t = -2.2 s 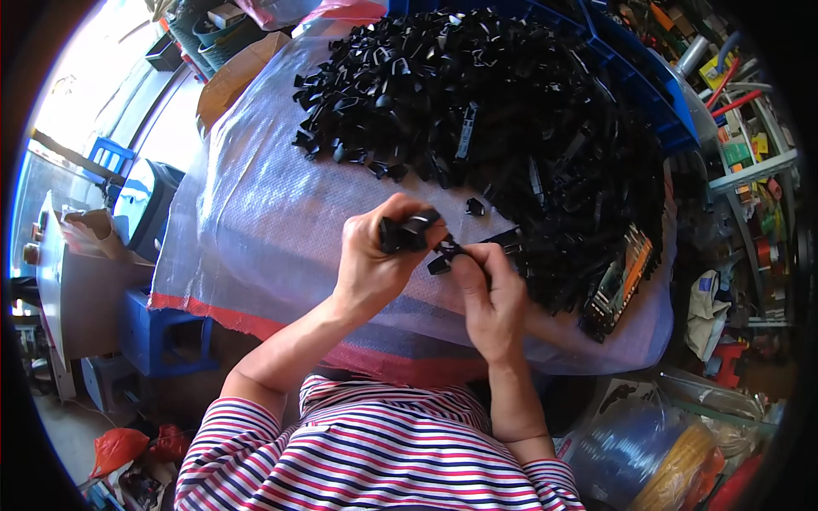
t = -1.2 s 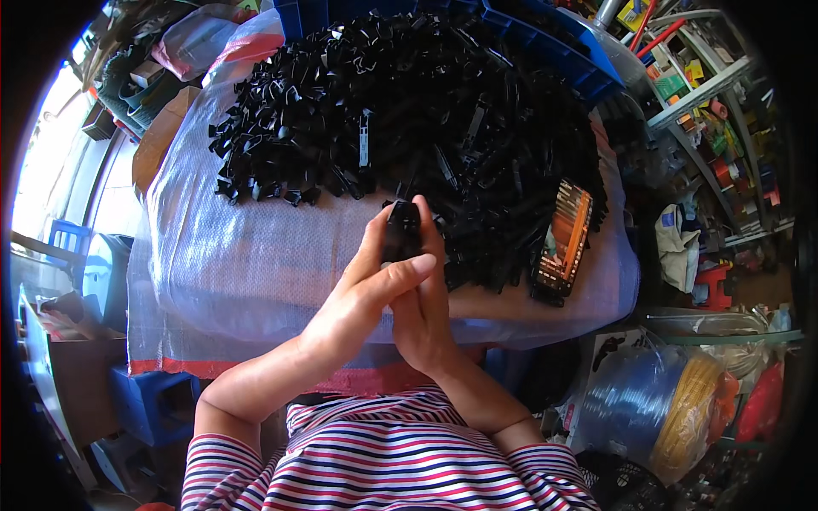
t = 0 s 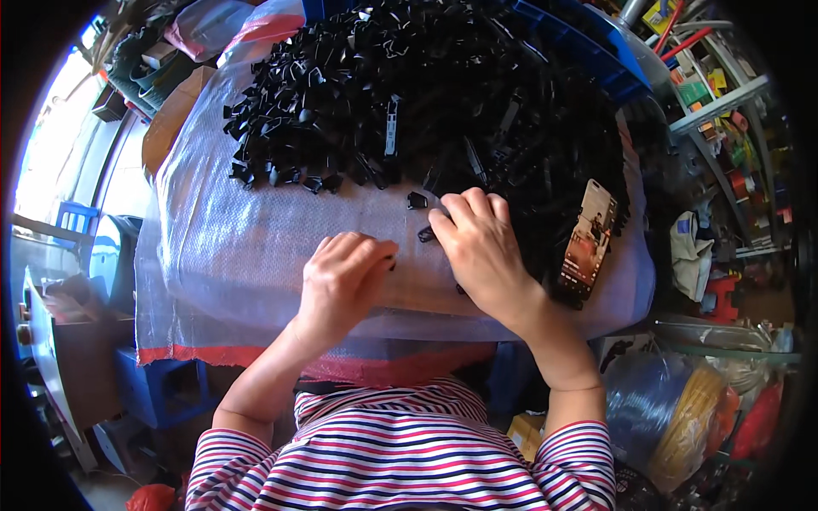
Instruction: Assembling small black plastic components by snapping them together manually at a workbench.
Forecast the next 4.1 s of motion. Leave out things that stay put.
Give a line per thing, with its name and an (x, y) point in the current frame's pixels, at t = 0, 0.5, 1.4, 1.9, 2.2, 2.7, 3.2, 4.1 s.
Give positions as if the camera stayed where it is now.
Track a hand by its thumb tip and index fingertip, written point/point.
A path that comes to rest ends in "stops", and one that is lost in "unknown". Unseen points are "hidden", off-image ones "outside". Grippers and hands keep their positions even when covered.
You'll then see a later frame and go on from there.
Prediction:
small black plastic cap: (390, 264) (371, 254) (381, 243) hidden hidden hidden hidden hidden
long black plastic piece: (432, 231) (397, 263) (396, 259) (371, 249) (321, 226) (315, 279) (279, 253) (303, 236)
small black plastic cap: (417, 201) (417, 201) (417, 201) (417, 201) (397, 212) (360, 235) (325, 228) (360, 229)
left hand: (382, 266)/(389, 252) (374, 252)/(384, 222) (381, 231)/(389, 231) (358, 244)/(367, 235) (292, 204)/(324, 192) (357, 245)/(345, 211) (314, 225)/(322, 219) (347, 215)/(356, 215)
right hand: (449, 234)/(439, 212) (375, 274)/(384, 237) (417, 264)/(417, 256) (377, 257)/(385, 257) (404, 213)/(402, 195) (376, 234)/(372, 223) (428, 193)/(413, 171) (419, 255)/(418, 248)

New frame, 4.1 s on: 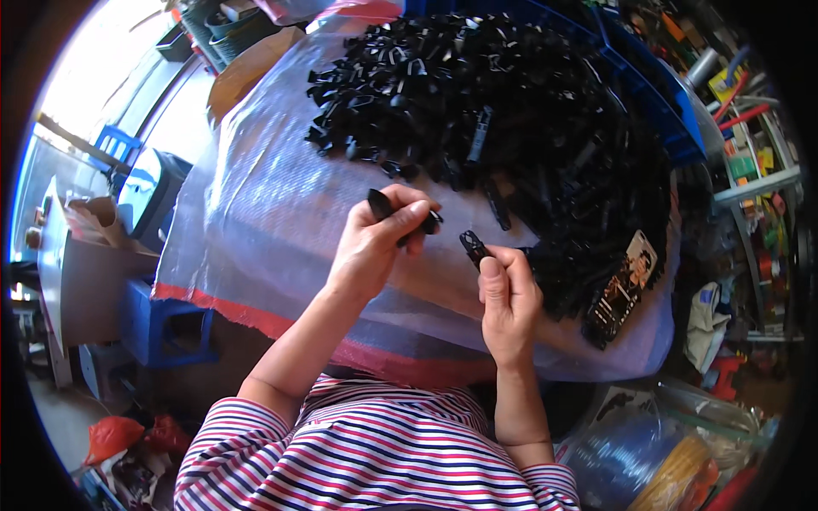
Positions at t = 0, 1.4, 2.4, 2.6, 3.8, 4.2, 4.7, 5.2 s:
long black plastic piece: (386, 212) (362, 155) (388, 215) (397, 216) hidden hidden hidden hidden
long black plastic piece: (477, 252) hidden (413, 213) (418, 214) hidden hidden hidden hidden
long black plastic piece: (496, 204) hidden (457, 261) (464, 262) (456, 249) (367, 178) hidden hidden
bunch of black plastic clips: hidden hidden hidden hidden (400, 229) (348, 189) (416, 177) (411, 218)
long black plastic piece: hidden hidden (521, 214) (521, 214) (521, 214) (513, 208) (464, 235) (469, 244)
left hand: (423, 205)/(430, 208) (380, 155)/(374, 141) (437, 240)/(434, 221) (438, 227)/(440, 224) (443, 232)/(438, 222) (346, 183)/(371, 148) (412, 175)/(408, 154) (446, 226)/(445, 211)
right hand: (483, 261)/(480, 254) (473, 214)/(479, 176) (436, 265)/(449, 227) (439, 262)/(455, 230) (460, 252)/(460, 254) (518, 225)/(527, 215) (467, 245)/(477, 235) (446, 247)/(463, 222)

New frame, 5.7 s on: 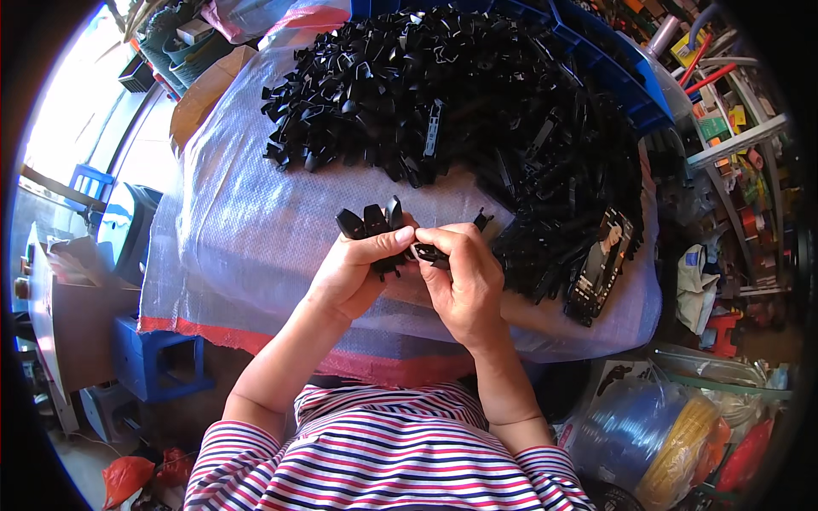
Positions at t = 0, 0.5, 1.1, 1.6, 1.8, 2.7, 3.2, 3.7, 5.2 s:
bunch of black plastic clips: (373, 227) (351, 215) (356, 221) (334, 224) (367, 219) (622, 67) hidden hidden hidden
long black plastic piece: (431, 254) (432, 247) (416, 245) (396, 231) hidden hidden hidden hidden hidden
left hand: (402, 228)/(411, 222) (386, 208)/(384, 204) (397, 217)/(390, 214) (370, 218)/(364, 211) (378, 211)/(389, 198) (497, 254)/(499, 208) (457, 241)/(471, 217) (448, 279)/(452, 264) (361, 179)/(362, 173)
right hand: (419, 256)/(426, 233) (431, 255)/(431, 228) (427, 256)/(427, 253) (396, 236)/(402, 229) (379, 250)/(403, 202) (637, 61)/(604, 52) (524, 127)/(518, 103) (605, 30)/(604, 14) (483, 227)/(480, 207)

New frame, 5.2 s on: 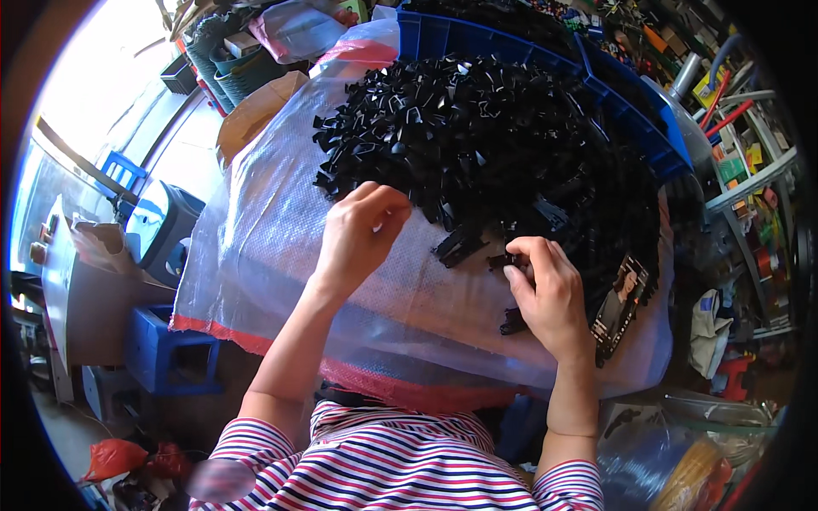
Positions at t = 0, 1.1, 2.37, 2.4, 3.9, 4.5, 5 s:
long black plastic piece: (506, 261) (475, 281) (457, 307) (457, 306) (470, 298) (467, 298) (474, 294)
left hand: (408, 216)/(411, 211) (407, 214)/(425, 201) (492, 219)/(501, 206) (481, 210)/(491, 198) (453, 255)/(464, 252) (455, 270)/(480, 259) (455, 269)/(461, 275)
right hand: (514, 270)/(514, 252) (477, 303)/(475, 293) (459, 315)/(462, 288) (459, 315)/(462, 287) (448, 301)/(464, 276) (443, 301)/(458, 283) (463, 292)/(471, 274)

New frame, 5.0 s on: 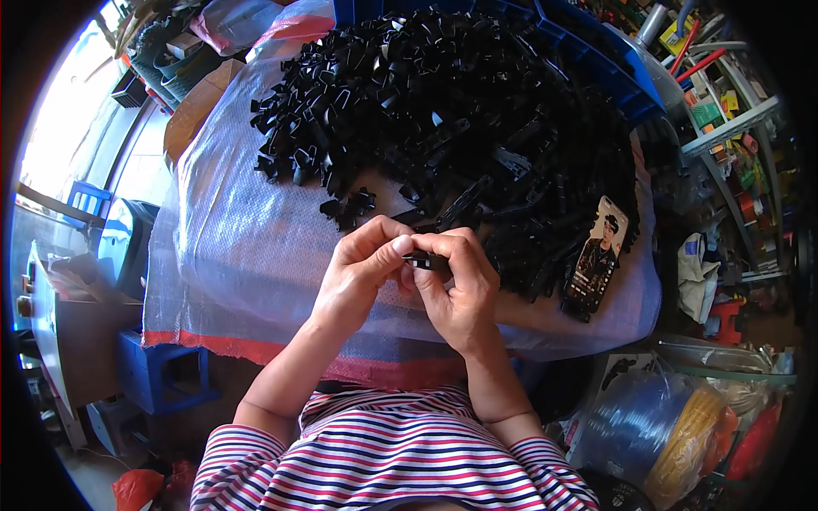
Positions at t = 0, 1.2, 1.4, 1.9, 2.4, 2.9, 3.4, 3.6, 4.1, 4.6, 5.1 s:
long black plastic piece: (428, 261) (375, 234) (298, 199) (292, 213) (309, 222) (337, 238) (330, 233) (337, 235) (343, 254) hidden hidden
small black plastic cap: hidden (317, 214) (318, 211) (319, 205) (350, 217) (378, 244) (375, 244) (382, 244) hidden hidden hidden
long black plastic piece: hidden hidden hidden (428, 213) (414, 275) (410, 270) (423, 258) (425, 263) (408, 260) hidden hidden
bunch of black plastic clips: hidden hidden hidden hidden hidden hidden hidden hidden hidden (273, 226) (348, 224)
left hand: (403, 237)/(412, 242) (367, 239)/(378, 237) (275, 184)/(297, 173) (321, 209)/(320, 196) (346, 226)/(356, 201) (371, 251)/(383, 231) (367, 224)/(379, 224) (373, 224)/(384, 225) (384, 241)/(389, 235) (259, 212)/(279, 191) (330, 231)/(346, 200)
right hand: (415, 260)/(420, 240) (388, 254)/(391, 253) (402, 186)/(407, 169) (430, 219)/(432, 204) (405, 283)/(412, 259) (390, 284)/(400, 248) (413, 270)/(418, 242) (425, 269)/(424, 253) (408, 267)/(410, 261) (361, 188)/(351, 190) (377, 169)/(378, 153)

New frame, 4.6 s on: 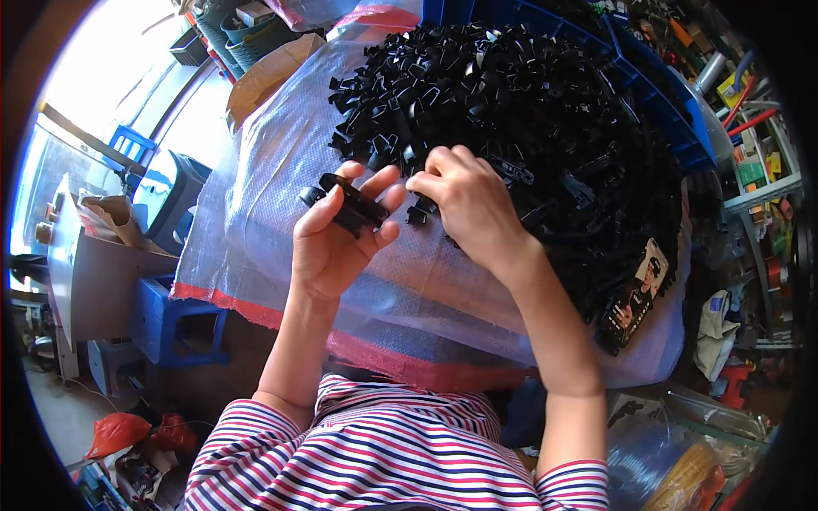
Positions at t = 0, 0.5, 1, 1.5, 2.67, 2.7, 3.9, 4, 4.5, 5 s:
bunch of black plastic clips: (345, 204) (414, 218) (363, 200) (374, 214) (402, 225) (402, 225) (411, 215) (422, 216) (398, 218) (395, 221)
long black plastic piece: hidden (457, 165) (461, 258) (443, 256) (462, 256) (462, 256) hidden hidden hidden hidden
long black plastic piece: hidden (468, 233) hidden hidden hidden hidden (457, 222) (457, 223) (501, 247) (474, 261)
left hand: (334, 187)/(359, 171) (394, 221)/(417, 194) (407, 216)/(415, 189) (404, 236)/(414, 219) (440, 225)/(439, 225) (442, 226)/(440, 225) (410, 221)/(408, 200) (412, 224)/(416, 204) (432, 234)/(425, 214) (440, 249)/(431, 228)
right hand: (436, 185)/(424, 186) (456, 170)/(459, 156) (447, 266)/(460, 246) (432, 271)/(437, 243) (474, 267)/(472, 254) (474, 267)/(472, 254) (466, 236)/(465, 214) (462, 234)/(462, 211) (474, 252)/(483, 217) (448, 267)/(468, 254)

